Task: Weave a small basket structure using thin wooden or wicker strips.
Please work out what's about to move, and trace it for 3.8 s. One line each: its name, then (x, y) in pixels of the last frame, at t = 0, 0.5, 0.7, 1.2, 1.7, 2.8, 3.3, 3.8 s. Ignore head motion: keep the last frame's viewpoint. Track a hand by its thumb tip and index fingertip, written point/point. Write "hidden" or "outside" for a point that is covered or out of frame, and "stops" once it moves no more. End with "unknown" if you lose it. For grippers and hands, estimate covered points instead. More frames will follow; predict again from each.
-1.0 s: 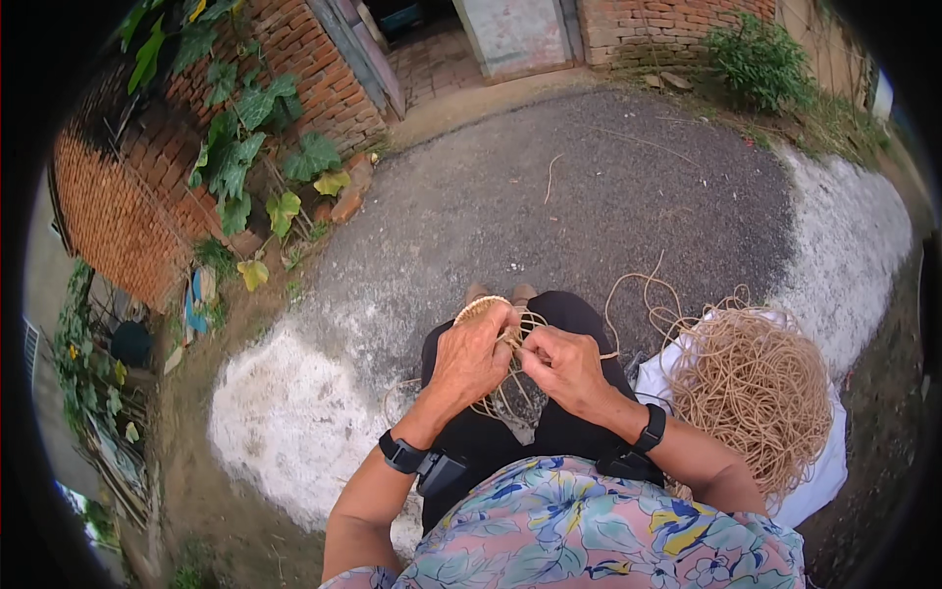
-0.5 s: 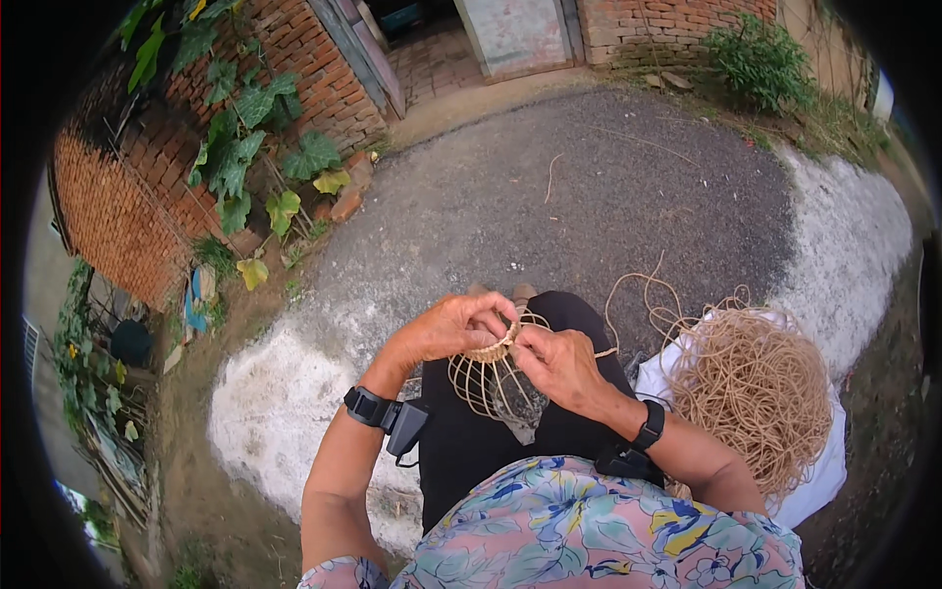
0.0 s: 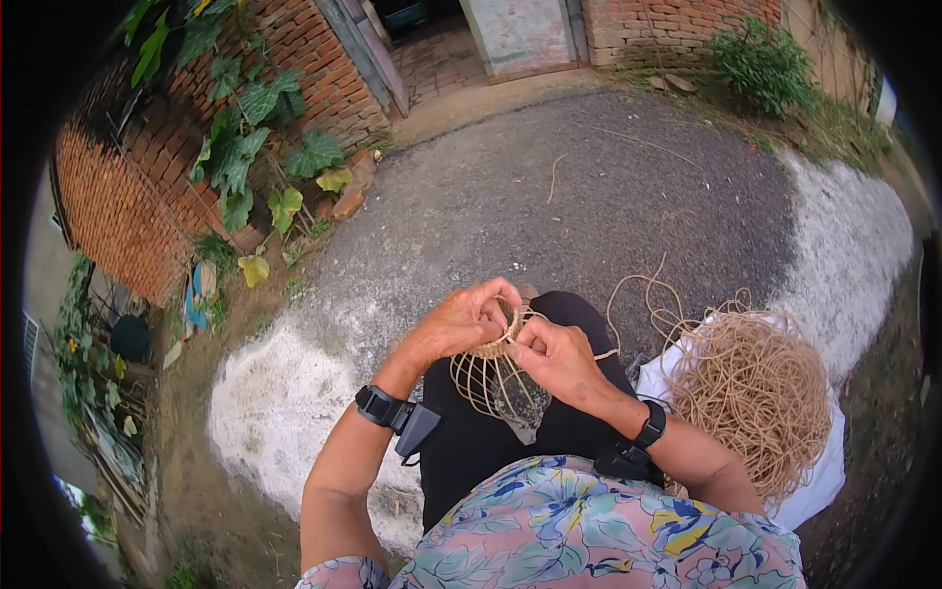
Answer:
tan weaving strand: (511, 330) (440, 294) (373, 324) (399, 346) (480, 322) (490, 301) (504, 294) (508, 312)
left hand: (497, 335)/(514, 312) (394, 288)/(393, 277) (280, 319)/(284, 315) (284, 351)/(289, 378) (509, 351)/(511, 334) (508, 344)/(515, 329) (499, 346)/(509, 326) (499, 354)/(518, 326)
right hand: (521, 351)/(525, 352) (541, 323)/(550, 308) (539, 310)/(541, 297) (481, 324)/(492, 328) (527, 345)/(533, 348) (532, 362)/(540, 355) (524, 354)/(533, 349) (528, 362)/(533, 356)

